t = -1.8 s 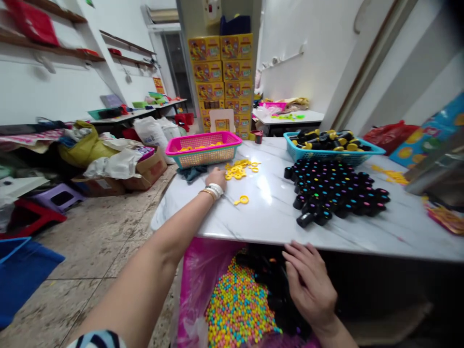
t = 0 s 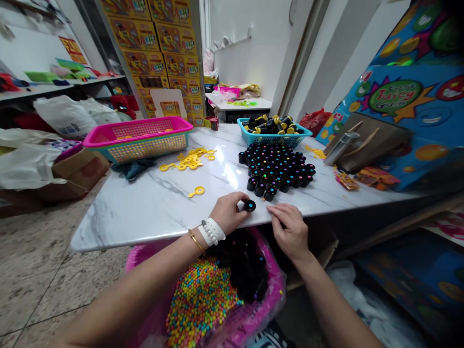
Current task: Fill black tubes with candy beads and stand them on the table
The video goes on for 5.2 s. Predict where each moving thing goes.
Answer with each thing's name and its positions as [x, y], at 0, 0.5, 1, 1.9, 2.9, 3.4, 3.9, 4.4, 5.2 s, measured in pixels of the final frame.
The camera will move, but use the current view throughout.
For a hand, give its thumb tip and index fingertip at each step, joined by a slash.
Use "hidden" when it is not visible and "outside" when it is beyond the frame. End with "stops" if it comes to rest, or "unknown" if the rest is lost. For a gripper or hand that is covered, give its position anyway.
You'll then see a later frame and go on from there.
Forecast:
cluster of filled black tubes: [276, 167] [276, 167] [276, 167] [276, 167] [274, 162] [273, 161] [273, 159] stops
black tube: [248, 206] [247, 214] [213, 270] [208, 297] hidden hidden hidden hidden hidden
left hand: [245, 212]/[249, 203] [248, 221]/[246, 213] [213, 277]/[215, 263] [223, 277]/[230, 248] [247, 181]/[245, 167] [238, 167]/[234, 155] [235, 137]/[243, 145] [234, 127]/[249, 143] [235, 125]/[249, 140]
right hand: [275, 214]/[266, 207] [264, 204]/[262, 201] [272, 205]/[267, 204] [277, 205]/[285, 195] [255, 189]/[263, 189] [254, 191]/[258, 182] [246, 215]/[228, 198] [244, 198]/[225, 187] [235, 184]/[222, 173]

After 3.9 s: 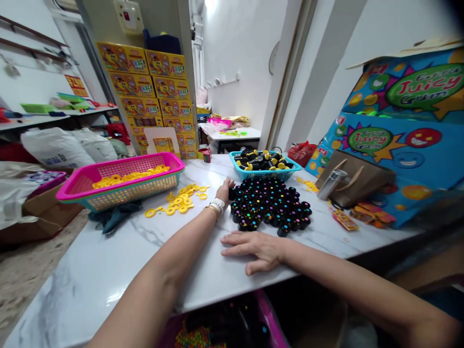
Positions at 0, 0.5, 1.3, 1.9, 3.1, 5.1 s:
cluster of filled black tubes: [268, 203] [266, 199] [265, 196] [264, 197] [263, 196] [255, 208]
left hand: [229, 176]/[237, 182] [227, 167]/[242, 179] [228, 164]/[243, 176] [226, 163]/[241, 175] [226, 162]/[239, 174] [159, 227]/[160, 223]
right hand: [244, 280]/[222, 257] [241, 258]/[219, 240] [230, 235]/[215, 221] [225, 228]/[214, 216] [221, 219]/[215, 212] unknown

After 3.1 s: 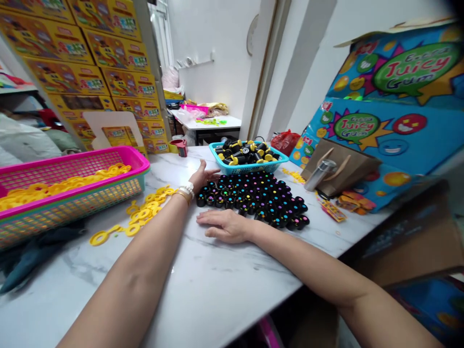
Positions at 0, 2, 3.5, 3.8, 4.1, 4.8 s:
pink plastic-lined basket of candy beads: [257, 335] [257, 335] outside outside outside outside
cluster of filled black tubes: [254, 196] [246, 219] stops
left hand: [207, 157]/[223, 171] [113, 260]/[117, 251] outside unknown

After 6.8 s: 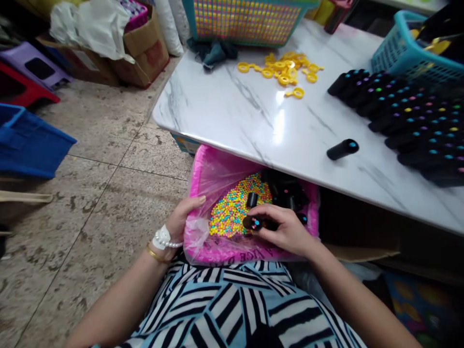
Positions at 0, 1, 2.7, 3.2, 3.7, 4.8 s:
pink plastic-lined basket of candy beads: [251, 206] [248, 213] [243, 210] [246, 216] hidden [247, 215]
black tube: [342, 149] [342, 149] [357, 109] [356, 109] hidden hidden
black tube: [253, 223] [301, 214] hidden hidden hidden hidden
left hand: [209, 200]/[216, 197] [209, 200]/[214, 196] [203, 198]/[203, 197] [208, 198]/[214, 194] unknown
right hand: [259, 226]/[251, 215] [295, 216]/[295, 203] [346, 111]/[362, 92] [351, 116]/[351, 108] [267, 218]/[258, 209] [302, 199]/[302, 183]

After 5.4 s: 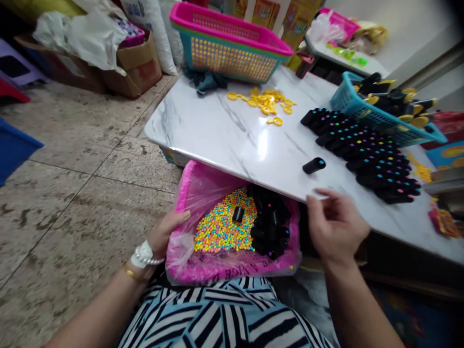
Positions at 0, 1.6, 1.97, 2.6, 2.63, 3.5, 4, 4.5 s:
pink plastic-lined basket of candy beads: [232, 225] hidden [243, 244] [243, 244] [243, 244] [243, 232] [244, 234] hidden
black tube: [238, 215] [328, 172] [332, 172] stops
black tube: hidden hidden hidden hidden hidden [222, 236] [239, 234] [232, 243]
right hand: [302, 193]/[311, 181] [331, 178]/[333, 173] [261, 211]/[256, 208] [257, 198]/[257, 187] [255, 196]/[254, 185] [227, 236]/[215, 231] [243, 239]/[231, 228] [237, 243]/[225, 238]

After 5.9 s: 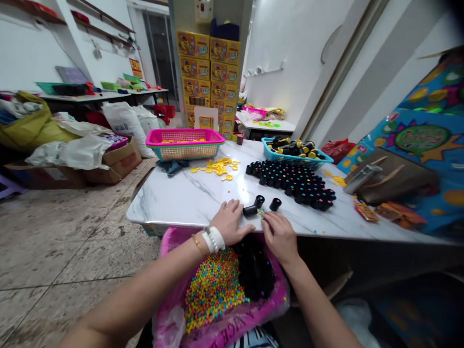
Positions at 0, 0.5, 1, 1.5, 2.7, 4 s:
pink plastic-lined basket of candy beads: [223, 285] [223, 285] [223, 285] [223, 285] [223, 285] [213, 275]
black tube: [250, 211] [250, 211] [250, 211] [250, 211] [250, 211] [220, 293]
left hand: [254, 227]/[247, 208] [230, 194]/[228, 190] [240, 223]/[244, 226] [250, 196]/[254, 188] [240, 194]/[243, 197] [184, 294]/[189, 282]
right hand: [264, 223]/[260, 217] [309, 229]/[312, 221] [249, 237]/[248, 224] [262, 216]/[261, 207] [263, 221]/[263, 224] [223, 297]/[213, 289]

